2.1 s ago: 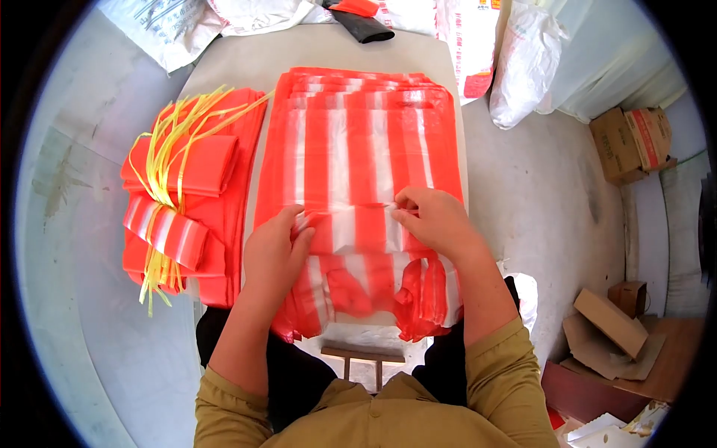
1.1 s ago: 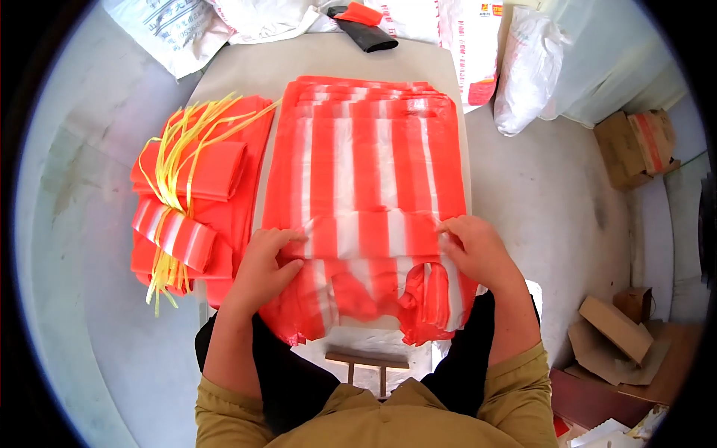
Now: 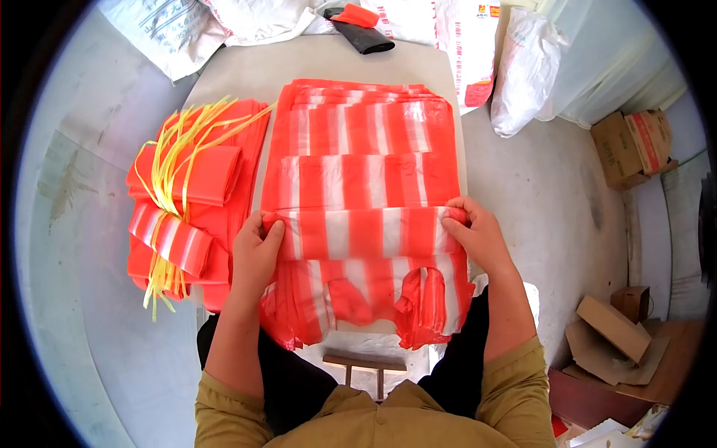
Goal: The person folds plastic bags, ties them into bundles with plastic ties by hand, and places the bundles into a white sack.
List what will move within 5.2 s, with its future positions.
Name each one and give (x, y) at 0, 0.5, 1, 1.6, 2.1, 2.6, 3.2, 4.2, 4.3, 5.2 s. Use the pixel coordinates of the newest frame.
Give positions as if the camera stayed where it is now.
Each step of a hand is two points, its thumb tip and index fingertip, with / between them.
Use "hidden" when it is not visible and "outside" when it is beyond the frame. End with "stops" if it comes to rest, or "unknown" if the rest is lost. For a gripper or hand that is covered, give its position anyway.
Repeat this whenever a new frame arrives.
red and white striped plastic bag bundle: (362, 213) (360, 207) (353, 210) (359, 211) (361, 214) (360, 231) (356, 224) (377, 217) (367, 226) (357, 228)
left hand: (280, 222)/(280, 222) (281, 214)/(270, 205) (255, 218)/(258, 208) (278, 261)/(279, 248) (272, 260)/(278, 241) (266, 245)/(266, 240) (270, 212)/(265, 202) (326, 248)/(337, 223) (340, 256)/(354, 232) (322, 243)/(330, 221)
right hand: (445, 218)/(447, 209) (438, 206)/(443, 195) (437, 215)/(443, 197) (451, 248)/(450, 216) (451, 251)/(440, 233) (455, 232)/(449, 229) (439, 192)/(442, 182) (375, 249)/(375, 199) (370, 254)/(362, 206) (399, 233)/(383, 214)

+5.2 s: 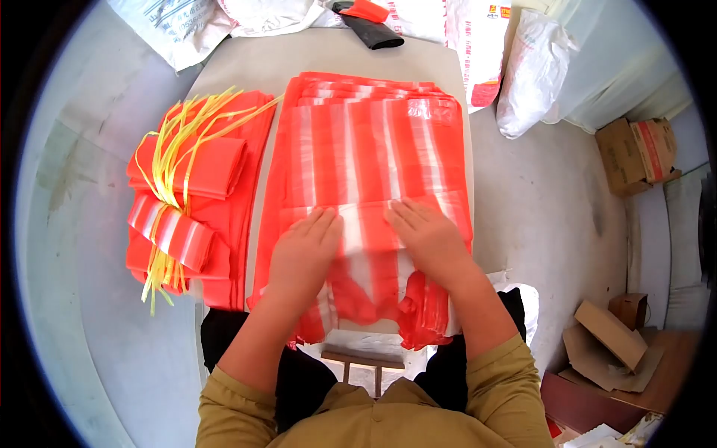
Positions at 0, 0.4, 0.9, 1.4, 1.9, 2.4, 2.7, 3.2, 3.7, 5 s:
red and white striped plastic bag bundle: (363, 226) (414, 184) (383, 223) (382, 221) (375, 218) (366, 206) (366, 203) (367, 211) (365, 213) (353, 208)
left hand: (327, 241)/(336, 218) (332, 255)/(334, 228) (367, 283)/(348, 226) (381, 300)/(360, 220) (378, 291)/(386, 232) (371, 284)/(384, 247) (375, 289)/(386, 252) (389, 310)/(383, 259) (375, 328)/(379, 271) (369, 346)/(383, 295)
right hand: (406, 233)/(390, 213) (501, 175)/(525, 153) (431, 199)/(424, 179) (428, 209)/(425, 187) (420, 200)/(387, 186) (388, 157)/(384, 141) (377, 135)/(390, 112) (363, 205)/(351, 171) (355, 173)/(356, 140) (367, 224)/(410, 173)

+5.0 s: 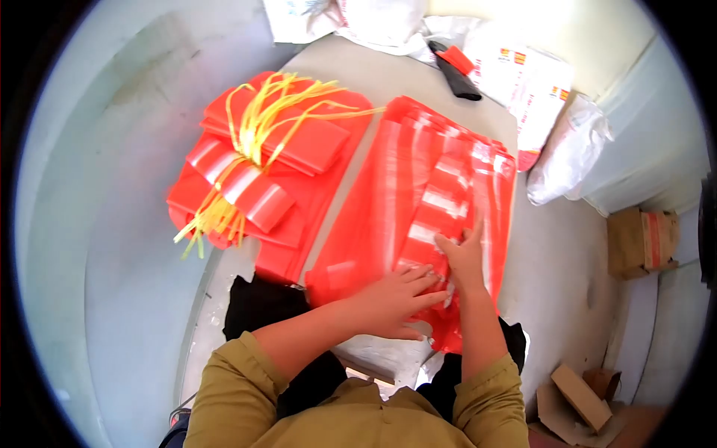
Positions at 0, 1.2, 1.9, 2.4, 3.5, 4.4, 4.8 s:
red and white striped plastic bag bundle: (435, 221) (474, 260) (443, 244) (439, 246) (451, 249) stops
yellow plastic tie: hidden (379, 170) (475, 216) (487, 230) (484, 241) (442, 239) (449, 243)
left hand: (419, 336)/(446, 292) (363, 203)/(365, 195) (406, 249)/(412, 242) (403, 249)/(401, 235) (423, 234)/(425, 232) (445, 251)/(447, 242) (445, 246)/(448, 237)
right hand: (439, 237)/(477, 208) (484, 262)/(476, 236) (450, 258)/(453, 227) (470, 249)/(464, 233) (513, 231)/(491, 228) (459, 250)/(457, 239) (458, 249)/(456, 246)

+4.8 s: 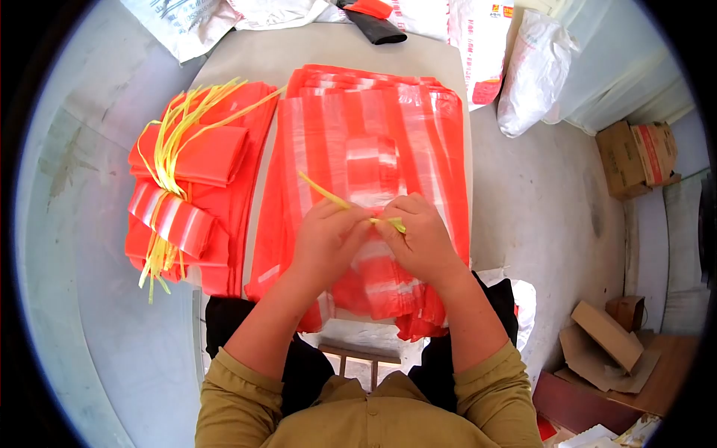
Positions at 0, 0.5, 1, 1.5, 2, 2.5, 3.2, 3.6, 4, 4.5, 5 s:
yellow plastic tie: (371, 221) (370, 217) (363, 219) (357, 212) (388, 219) (379, 202) (371, 226) (369, 228) (370, 231) (355, 233) (362, 230)
left hand: (366, 225)/(367, 214) (345, 219)/(333, 224) (347, 218)/(338, 222) (373, 239)/(375, 225) (364, 230)/(364, 222) (365, 230)/(360, 223) (359, 231)/(356, 227) (357, 230)/(355, 227) (338, 212)/(337, 202) (347, 238)/(346, 232) (365, 241)/(364, 227)
right hand: (384, 225)/(382, 221) (405, 210)/(405, 195) (381, 222)/(388, 234) (372, 234)/(374, 227) (375, 229)/(373, 227) (377, 230)/(366, 211) (376, 233)/(369, 224) (380, 234)/(374, 229) (392, 237)/(386, 217) (397, 238)/(388, 195) (385, 229)/(415, 180)

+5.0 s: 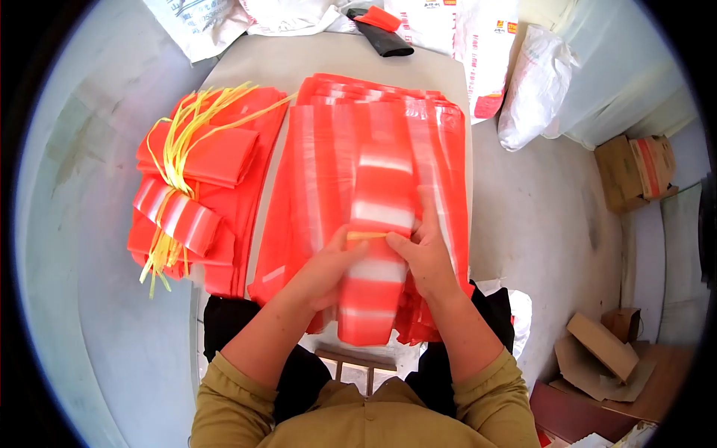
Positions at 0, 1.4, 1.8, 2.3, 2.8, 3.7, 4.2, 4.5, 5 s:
red and white striped plastic bag bundle: (378, 240) (400, 221) (395, 233) (398, 238) (427, 286) (552, 371) (501, 355) (504, 351) (521, 352)
yellow plastic tie: (367, 235) (405, 224) (385, 221) (404, 223) (418, 238) (533, 366) (481, 350) (482, 348) hidden
left hand: (370, 245)/(369, 233) (387, 275)/(376, 242) (386, 274)/(378, 243) (384, 272)/(379, 241) (403, 319)/(402, 275) (372, 255)/(384, 221) (383, 256)/(383, 220) stops
right hand: (390, 234)/(419, 189) (389, 182)/(399, 149) (389, 208)/(401, 172) (422, 187)/(432, 162) (424, 261)/(447, 225) (528, 378)/(543, 363) (479, 360)/(490, 348) (483, 356)/(489, 348) (491, 327)/(504, 315)

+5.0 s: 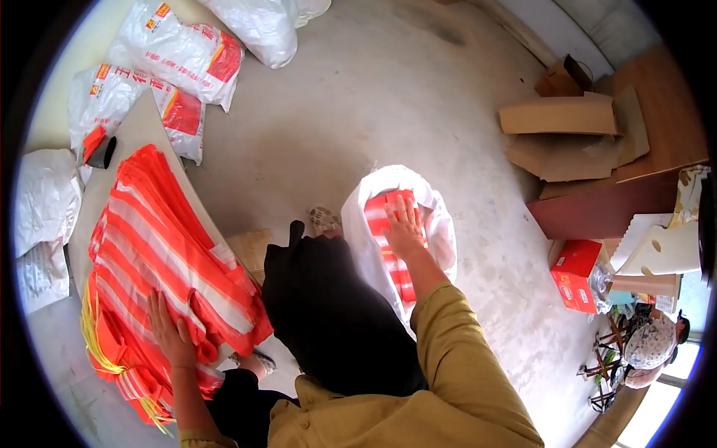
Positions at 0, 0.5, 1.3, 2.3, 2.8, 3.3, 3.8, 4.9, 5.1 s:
right hand: (384, 229)/(388, 206) (394, 225)/(400, 203) (399, 281)/(402, 256) (405, 261)/(404, 249) (245, 324)/(235, 311) (248, 312)/(245, 299) (252, 303)/(249, 293) (249, 306)/(246, 296) (248, 307)/(245, 297)

